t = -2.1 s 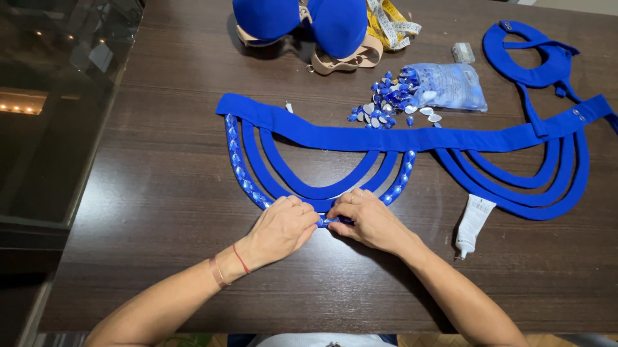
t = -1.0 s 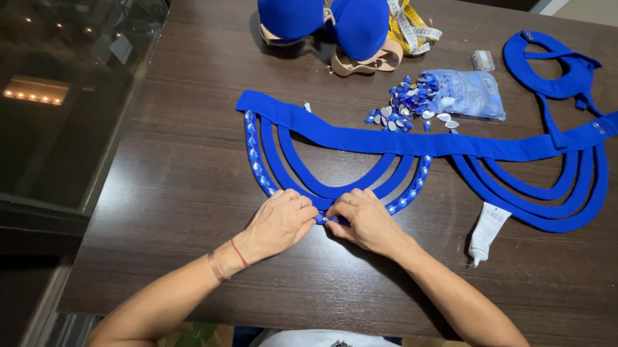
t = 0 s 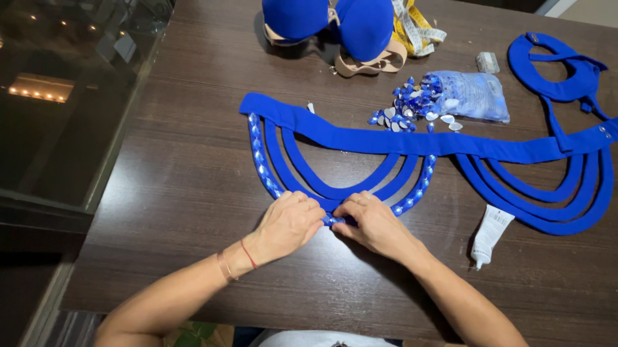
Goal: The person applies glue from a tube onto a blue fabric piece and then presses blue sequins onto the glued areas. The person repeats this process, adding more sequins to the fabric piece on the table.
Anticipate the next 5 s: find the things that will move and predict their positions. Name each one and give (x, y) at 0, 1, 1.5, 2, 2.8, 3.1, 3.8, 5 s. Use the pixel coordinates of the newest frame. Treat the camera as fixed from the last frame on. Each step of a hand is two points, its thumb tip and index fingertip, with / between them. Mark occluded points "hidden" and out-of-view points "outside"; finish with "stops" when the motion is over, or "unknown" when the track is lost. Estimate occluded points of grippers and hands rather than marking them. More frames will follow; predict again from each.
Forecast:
blue fabric belt with looped straps: (432, 144) (433, 140) (437, 133) stops
left hand: (324, 222)/(316, 222) (313, 221)/(306, 222) (324, 216)/(317, 215) (313, 210)/(309, 208) (305, 208)/(304, 201) (304, 207)/(304, 203) (305, 206)/(305, 202) (293, 198)/(294, 193)
right hand: (335, 229)/(338, 217) (328, 227)/(333, 219) (335, 225)/(339, 213) (326, 218)/(330, 211) (319, 220)/(324, 208) (312, 215)/(322, 208) (315, 215)/(323, 208) (301, 207)/(310, 201)

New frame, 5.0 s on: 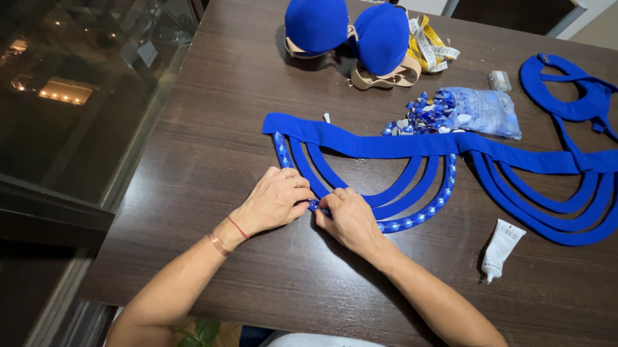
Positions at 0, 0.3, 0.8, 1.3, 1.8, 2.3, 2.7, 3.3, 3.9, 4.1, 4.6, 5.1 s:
left hand: (308, 204)/(309, 199) (308, 206)/(309, 201) (314, 212)/(314, 205) (330, 220)/(325, 218) (329, 219)/(325, 216) (290, 199)/(301, 187) (299, 200)/(305, 195) (301, 199)/(304, 193) (288, 183)/(294, 177) (294, 194)/(298, 188) (297, 196)/(302, 190) (303, 206)/(309, 191)
right hand: (315, 213)/(324, 208) (323, 223)/(329, 207) (335, 228)/(338, 217) (333, 227)/(340, 221) (331, 227)/(341, 221) (334, 221)/(333, 205) (308, 211)/(315, 203) (306, 210)/(316, 203) (296, 197)/(305, 191) (301, 207)/(312, 201) stops

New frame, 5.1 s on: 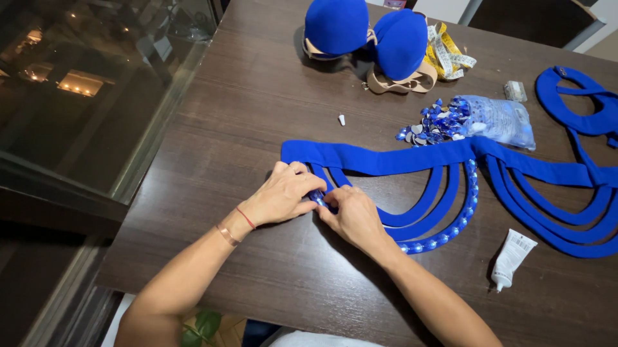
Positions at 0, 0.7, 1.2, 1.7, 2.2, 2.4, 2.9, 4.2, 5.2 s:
left hand: (314, 206)/(322, 191) (305, 186)/(309, 176) (305, 187)/(310, 176) (291, 178)/(309, 161) (291, 168)/(304, 157) (293, 171)/(303, 158) (296, 167)/(303, 158) (297, 173)/(303, 159) (299, 167)/(303, 159)
right hand: (317, 210)/(327, 202) (316, 208)/(330, 207) (318, 207)/(331, 208) (308, 197)/(321, 193) (308, 193)/(320, 194) (309, 195)/(320, 193) (320, 180)/(316, 172) (322, 174)/(320, 172) (316, 178)/(307, 174)

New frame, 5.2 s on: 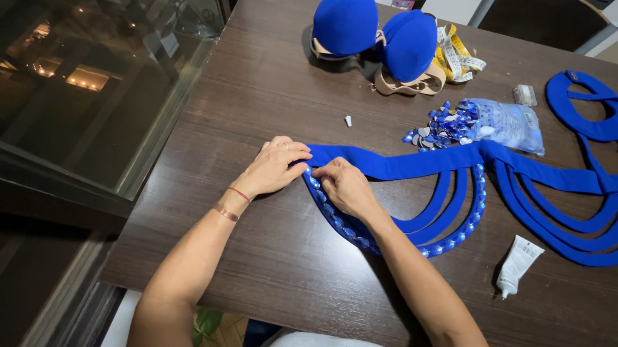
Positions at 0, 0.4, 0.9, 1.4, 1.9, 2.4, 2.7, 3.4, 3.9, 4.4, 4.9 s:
left hand: (306, 167)/(310, 159) (305, 167)/(309, 159) (306, 167)/(311, 159) (294, 166)/(310, 159) (290, 166)/(310, 158) (296, 164)/(301, 155) (292, 155)/(291, 151) (299, 162)/(294, 147) (302, 165)/(302, 160) (307, 166)/(297, 167) (305, 165)/(296, 168)
right hand: (323, 179)/(314, 175) (323, 179)/(311, 176) (323, 181)/(312, 177) (323, 184)/(306, 173) (323, 179)/(305, 173) (319, 165)/(313, 146) (322, 164)/(323, 151) (323, 177)/(317, 173) (328, 182)/(307, 172) stops

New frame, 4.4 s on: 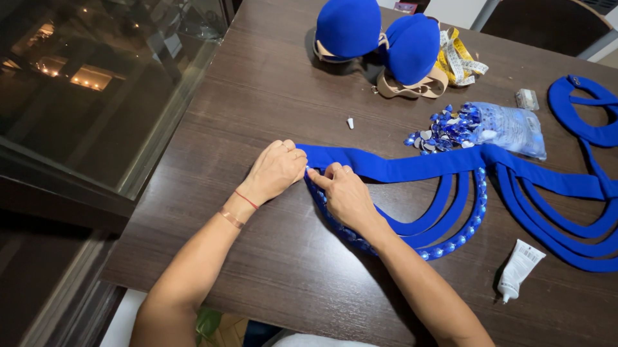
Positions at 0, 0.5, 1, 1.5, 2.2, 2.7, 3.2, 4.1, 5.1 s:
left hand: (309, 167)/(299, 168) (307, 166)/(298, 169) (308, 164)/(300, 166) (297, 168)/(300, 163) (311, 200)/(313, 160) (315, 203)/(321, 182) (309, 194)/(319, 183) (310, 192)/(317, 189) (297, 182)/(311, 162)
right hand: (328, 185)/(308, 175) (329, 185)/(308, 174) (329, 186)/(307, 174) (325, 181)/(307, 170) (377, 216)/(367, 202) (384, 248)/(377, 232) (371, 249)/(365, 233) (321, 216)/(319, 203) (319, 218)/(320, 205)

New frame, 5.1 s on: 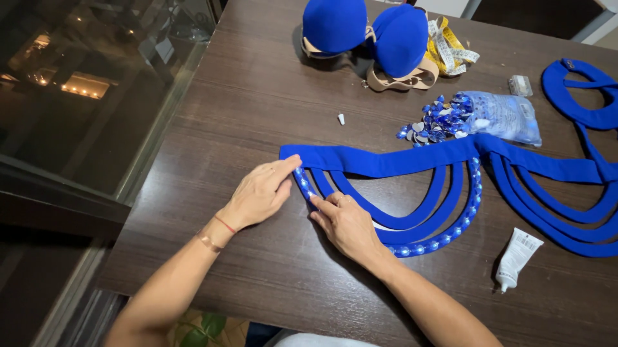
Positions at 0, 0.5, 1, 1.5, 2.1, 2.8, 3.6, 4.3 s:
left hand: (288, 181)/(301, 160) (299, 172)/(299, 177) (300, 179)/(301, 176) (298, 180)/(301, 175) (303, 207)/(313, 176) (310, 236)/(322, 200) (323, 264)/(336, 220) (345, 287)/(358, 240)
right hand: (312, 216)/(312, 202) (308, 207)/(307, 192) (302, 206)/(303, 183) (299, 210)/(304, 186) (323, 233)/(324, 211) (346, 260)/(346, 234) (334, 312)/(350, 246) (360, 307)/(382, 244)

